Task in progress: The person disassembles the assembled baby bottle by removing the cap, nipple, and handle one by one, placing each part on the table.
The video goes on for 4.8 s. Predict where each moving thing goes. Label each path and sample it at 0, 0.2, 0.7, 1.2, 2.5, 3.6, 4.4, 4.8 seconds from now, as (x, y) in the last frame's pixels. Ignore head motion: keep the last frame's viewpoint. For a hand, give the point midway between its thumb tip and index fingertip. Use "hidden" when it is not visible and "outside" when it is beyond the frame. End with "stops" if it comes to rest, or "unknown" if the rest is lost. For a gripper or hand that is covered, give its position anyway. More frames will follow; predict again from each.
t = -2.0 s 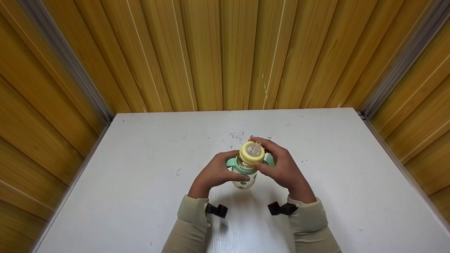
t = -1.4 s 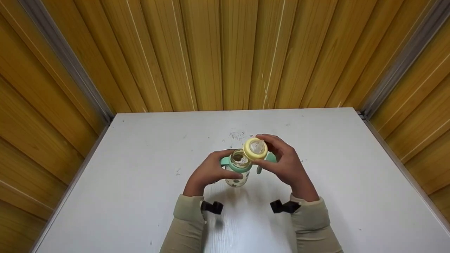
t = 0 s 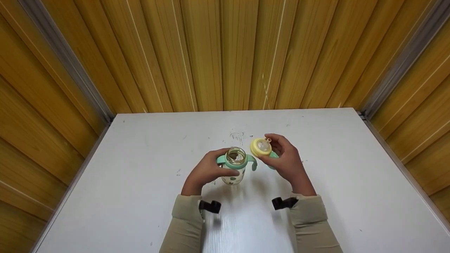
yellow collar with clear nipple: (261, 148) (261, 150) (261, 150) (261, 155) (256, 165) (257, 165) stops
left hand: (243, 164) (243, 164) (242, 163) (238, 156) (240, 157) stops
right hand: (265, 149) (264, 151) (264, 152) (261, 156) (259, 166) (260, 167) (261, 159) (262, 153)

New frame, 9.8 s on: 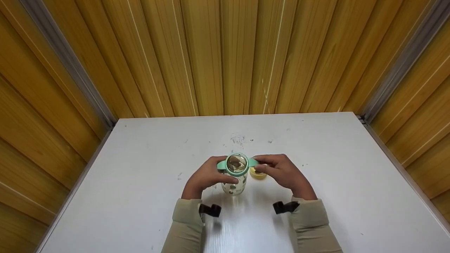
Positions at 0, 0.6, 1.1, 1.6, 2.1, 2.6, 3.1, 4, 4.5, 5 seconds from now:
mint green handle ring: (237, 164) (239, 165) (247, 157) (255, 149) (259, 149) (265, 149) (268, 152) (272, 156) (273, 160) (272, 162)
right hand: (257, 167) (261, 170) (268, 168) (273, 164) (275, 162) (279, 164) (281, 166) (284, 169) (284, 172) (285, 173)

